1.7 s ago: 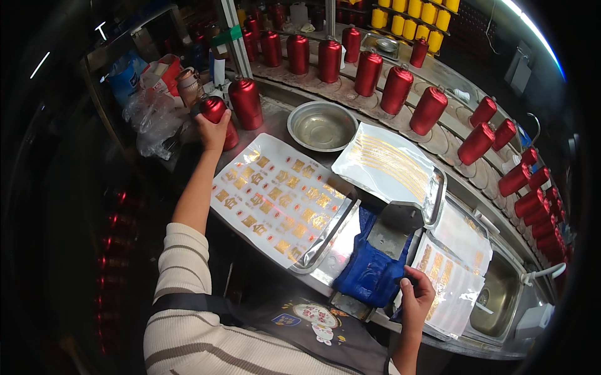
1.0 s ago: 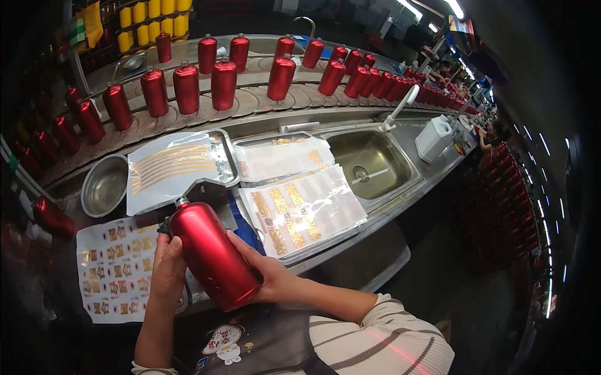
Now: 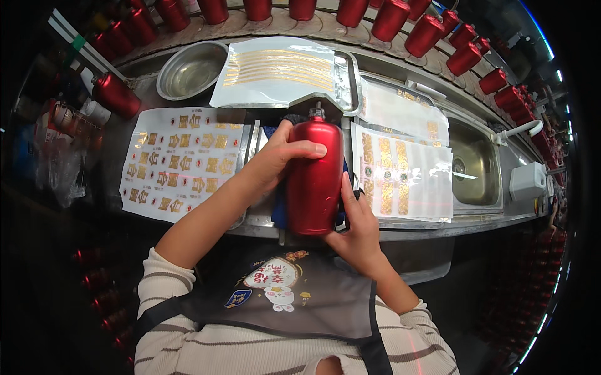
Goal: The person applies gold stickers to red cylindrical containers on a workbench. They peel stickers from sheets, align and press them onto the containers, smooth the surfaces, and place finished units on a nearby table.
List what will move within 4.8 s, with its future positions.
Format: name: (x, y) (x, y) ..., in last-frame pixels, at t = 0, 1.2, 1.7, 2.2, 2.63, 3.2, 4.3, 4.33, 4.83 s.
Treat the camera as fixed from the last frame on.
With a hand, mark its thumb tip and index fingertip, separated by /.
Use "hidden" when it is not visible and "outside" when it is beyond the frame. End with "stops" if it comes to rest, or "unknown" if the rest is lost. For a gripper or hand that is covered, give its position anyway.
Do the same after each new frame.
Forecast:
thin gold strip sticker: hidden hidden hidden hidden (268, 56) (211, 74) (361, 196) (350, 204) (321, 218)
small dark blue squeegee: hidden (394, 227) (388, 249) (389, 211) (386, 208) (387, 210) (411, 246) (400, 251) (353, 257)
left hand: (323, 148)/(310, 133) outside outside (242, 56)/(219, 53) (227, 51)/(217, 49) (200, 71)/(190, 67) (345, 194)/(342, 162) (333, 202)/(330, 170) (302, 218)/(294, 197)
right hand: (320, 224)/(345, 173) (386, 181)/(398, 142) (392, 204)/(404, 174) (381, 173)/(383, 147) (377, 171)/(379, 146) (379, 171)/(382, 147) (387, 197)/(381, 200) (375, 205)/(371, 207) (336, 219)/(338, 221)

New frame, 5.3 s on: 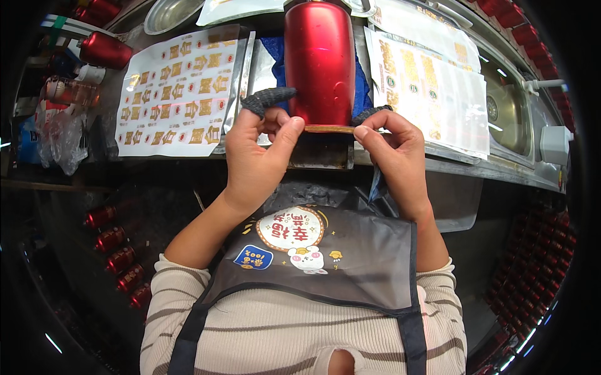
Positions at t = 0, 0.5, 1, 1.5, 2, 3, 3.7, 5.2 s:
thin gold strip sticker: (329, 128) (337, 128) (331, 128) (330, 127) (325, 126) (353, 128) (339, 127) (339, 129)
small dark blue squeegee: (377, 184) (379, 185) (376, 184) (359, 181) (356, 177) (374, 183) (387, 187) (390, 185)
left hand: (298, 122)/(288, 100) (312, 124)/(289, 84) (305, 119)/(289, 85) (320, 127)/(290, 83) (312, 160)/(297, 123) (327, 131)/(345, 109) (306, 153)/(310, 127) (300, 148)/(312, 129)
right hand: (357, 129)/(360, 135) (360, 129)/(362, 135) (358, 129)/(363, 136) (339, 129)/(356, 137) (336, 126)/(356, 133) (356, 130)/(360, 133) (372, 134)/(372, 134) (373, 132)/(373, 135)

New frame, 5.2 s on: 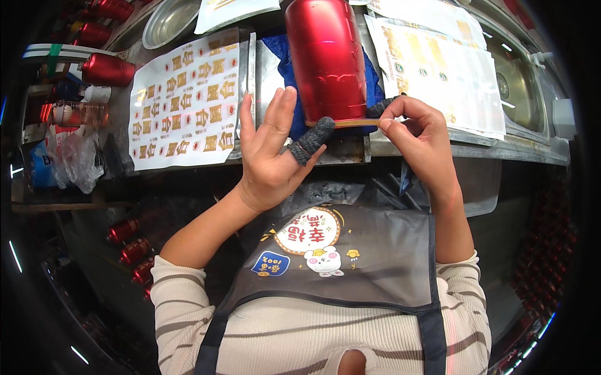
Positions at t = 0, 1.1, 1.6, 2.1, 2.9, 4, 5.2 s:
thin gold strip sticker: (349, 123) (347, 124) (361, 121) (340, 125) (334, 125) (334, 125) (343, 123)
small dark blue squeegee: (407, 176) (405, 180) (399, 173) (402, 181) (395, 179) (393, 176) (347, 182)
left hand: (313, 146)/(322, 126) (312, 147)/(311, 121) (340, 129)/(350, 98) (313, 154)/(298, 122) (321, 145)/(304, 103) (312, 150)/(302, 119) (314, 158)/(308, 133)
right hand: (385, 123)/(385, 126) (380, 127)/(383, 130) (375, 120)/(376, 124) (378, 126)/(382, 129) (368, 125)/(371, 129) (369, 122)/(370, 127) (325, 123)/(367, 101)

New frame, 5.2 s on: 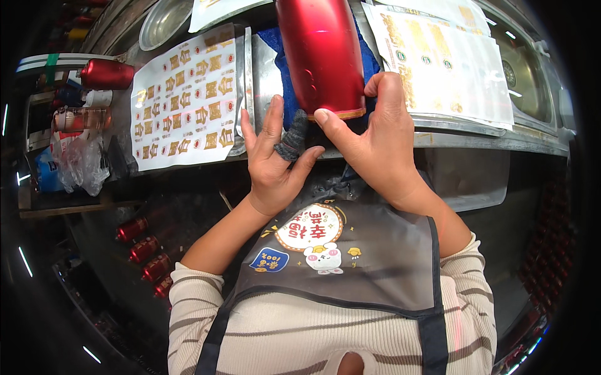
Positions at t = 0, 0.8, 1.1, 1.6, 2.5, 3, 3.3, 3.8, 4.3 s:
thin gold strip sticker: (344, 114) (348, 114) (335, 114) (331, 115) (339, 117) (313, 122) (325, 112) (322, 115) (342, 118)
small dark blue squeegee: (349, 176) (349, 176) (357, 176) hidden hidden hidden (367, 164) (370, 156) hidden
left hand: (316, 152)/(308, 126) (315, 147)/(309, 121) (318, 141)/(315, 124) (329, 123)/(304, 76) (314, 147)/(301, 115) (315, 143)/(319, 116) (327, 132)/(326, 121) (306, 124)/(291, 69) (320, 126)/(288, 63)
right hand: (324, 115)/(368, 91) (324, 118)/(367, 92) (341, 114)/(366, 94) (349, 123)/(362, 94) (322, 119)/(352, 82) (342, 118)/(349, 90) (372, 111)/(366, 89) (356, 150)/(349, 130) (342, 163)/(327, 146)

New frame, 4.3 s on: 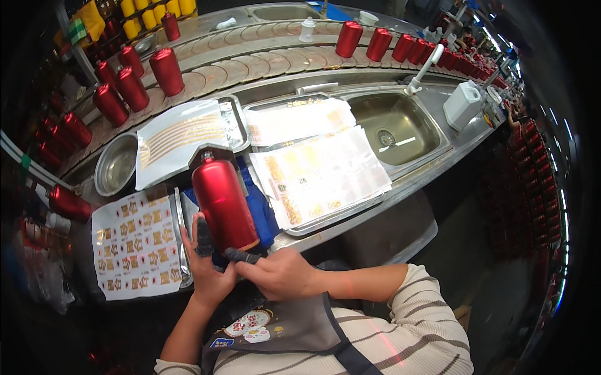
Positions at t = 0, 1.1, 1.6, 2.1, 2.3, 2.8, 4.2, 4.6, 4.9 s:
red metallic bottle: (224, 204) (221, 216) (218, 215) (221, 214) (222, 214) (221, 213) (221, 204) stops
thin gold strip sticker: (247, 247) (240, 261) (239, 261) (241, 259) (241, 259) (241, 259) (240, 249) stops
gold Chinese-character label sticker: (335, 119) (335, 119) (335, 119) (335, 119) (331, 118) (341, 114) (244, 189) (192, 226) (198, 207)
small dark blue squeegee: hidden (352, 134) (369, 127) (352, 129) (350, 130) (357, 129) (316, 207) (274, 234) (262, 214)
left hand: (236, 256)/(203, 218) (239, 260)/(194, 219) (237, 260)/(192, 218) (239, 258)/(192, 216) (241, 258)/(192, 216) (240, 258)/(191, 216) (246, 246)/(200, 204) (245, 250)/(202, 208) (222, 220)/(190, 191)
right hand: (256, 276)/(240, 267) (335, 117)/(350, 113) (359, 115)/(361, 122) (335, 116)/(351, 113) (334, 117)/(350, 113) (347, 113)/(354, 114) (283, 173)/(290, 170) (226, 214)/(238, 208) (219, 191)/(227, 184)

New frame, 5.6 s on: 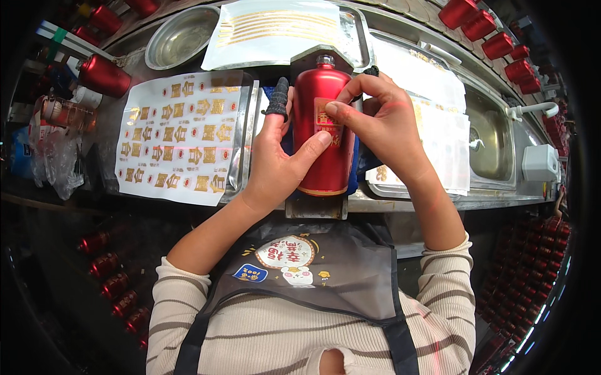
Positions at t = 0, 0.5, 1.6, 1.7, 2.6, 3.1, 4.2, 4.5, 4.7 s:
small dark blue squeegee: (367, 159) (366, 179) (372, 166) (370, 171) (365, 178) (365, 176) hidden hidden (326, 186)
left hand: (326, 135)/(295, 92) (323, 123)/(308, 108) (303, 108)/(300, 94) (313, 111)/(306, 100) (324, 131)/(307, 105) (322, 135)/(300, 93) (292, 130)/(300, 95) (303, 129)/(304, 96) (313, 138)/(297, 99)
right hand: (335, 109)/(347, 106) (335, 123)/(358, 107) (349, 109)/(360, 105) (343, 111)/(359, 104) (338, 121)/(359, 105) (338, 119)/(358, 105) (324, 100)/(326, 84) (338, 138)/(337, 126) (343, 177)/(339, 173)

